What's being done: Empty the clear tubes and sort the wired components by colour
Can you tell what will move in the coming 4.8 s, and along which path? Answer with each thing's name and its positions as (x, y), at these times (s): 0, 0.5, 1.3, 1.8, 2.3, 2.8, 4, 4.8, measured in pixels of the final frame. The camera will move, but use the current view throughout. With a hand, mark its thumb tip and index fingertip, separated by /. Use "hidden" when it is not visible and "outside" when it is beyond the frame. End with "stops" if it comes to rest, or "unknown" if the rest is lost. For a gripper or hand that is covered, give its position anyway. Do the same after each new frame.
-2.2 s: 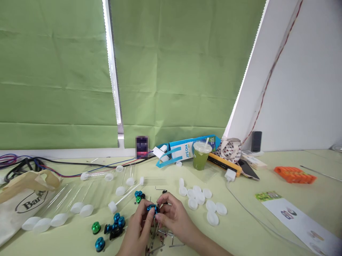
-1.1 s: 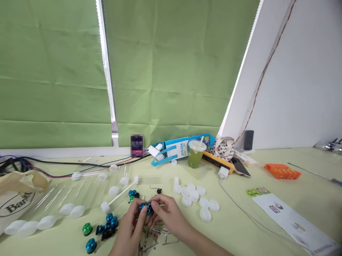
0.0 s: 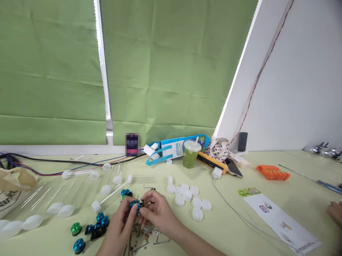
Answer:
left hand: (139, 206)/(140, 206) (136, 205)/(139, 205) (137, 205)/(140, 204) (138, 206)/(141, 204) (139, 206)/(140, 205) (140, 207)/(140, 206) (140, 205)/(142, 209) (141, 208)/(140, 215)
right hand: (142, 206)/(143, 203) (142, 205)/(142, 201) (143, 203)/(142, 204) (144, 208)/(143, 202) (145, 205)/(144, 201) (143, 209)/(145, 203) (141, 223)/(144, 212) (138, 226)/(144, 216)

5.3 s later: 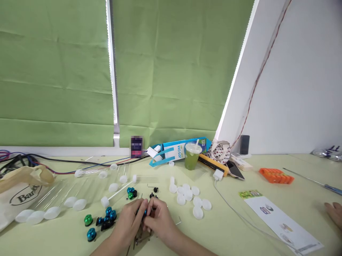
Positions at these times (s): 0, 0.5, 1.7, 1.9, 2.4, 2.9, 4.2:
blue metallic push button: (145, 212) (141, 214) (147, 208) (149, 203) (148, 206) (146, 207) (148, 199)
left hand: (147, 202)/(145, 215) (146, 194)/(140, 214) (151, 188)/(144, 208) (152, 190)/(148, 206) (151, 190)/(146, 208) (150, 188)/(145, 207) (153, 192)/(151, 201)
right hand: (146, 222)/(149, 213) (145, 222)/(143, 219) (150, 217)/(149, 213) (152, 215)/(151, 212) (152, 215)/(150, 213) (151, 216)/(149, 214) (151, 211)/(155, 208)

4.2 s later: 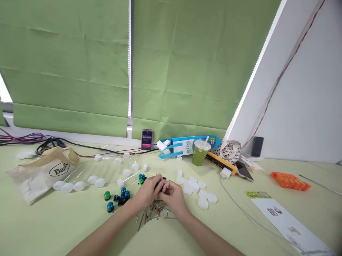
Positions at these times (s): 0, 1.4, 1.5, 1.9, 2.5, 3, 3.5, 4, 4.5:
blue metallic push button: (158, 185) (154, 182) (156, 180) (152, 180) (137, 178) (137, 181) (137, 181) (137, 181) hidden
left hand: (163, 180)/(161, 187) (164, 180)/(159, 185) (165, 183)/(161, 184) (157, 172)/(151, 183) (136, 182)/(137, 181) (132, 186)/(137, 183) (132, 185)/(137, 182) (132, 183)/(137, 181) unknown
right hand: (161, 195)/(164, 194) (161, 188)/(162, 188) (162, 185)/(164, 185) (162, 185)/(163, 184) (173, 179)/(170, 181) (173, 184)/(169, 185) (169, 190)/(166, 190) (170, 189)/(167, 189) (170, 191)/(168, 192)

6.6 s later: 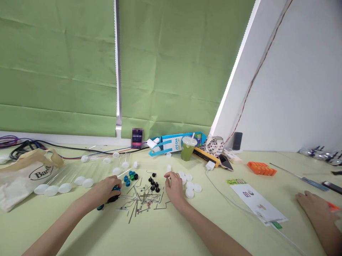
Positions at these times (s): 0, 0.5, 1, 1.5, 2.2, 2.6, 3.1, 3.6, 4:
blue metallic push button: (116, 188) (122, 184) (147, 193) (145, 193) (147, 192) (149, 194) (146, 193) (148, 197) (147, 198)
left hand: (119, 189)/(120, 192) (129, 186)/(127, 186) (147, 189)/(150, 191) (148, 192)/(147, 198) (148, 183)/(149, 195) (149, 184)/(149, 195) (148, 184)/(148, 198) (149, 186)/(149, 196) (148, 185)/(147, 194)
right hand: (170, 182)/(166, 179) (165, 184)/(161, 181) (149, 199)/(147, 191) (148, 192)/(150, 192) (150, 189)/(151, 189) (151, 188)/(151, 189) (148, 198)/(147, 193) (147, 197)/(151, 193) (147, 194)/(150, 192)

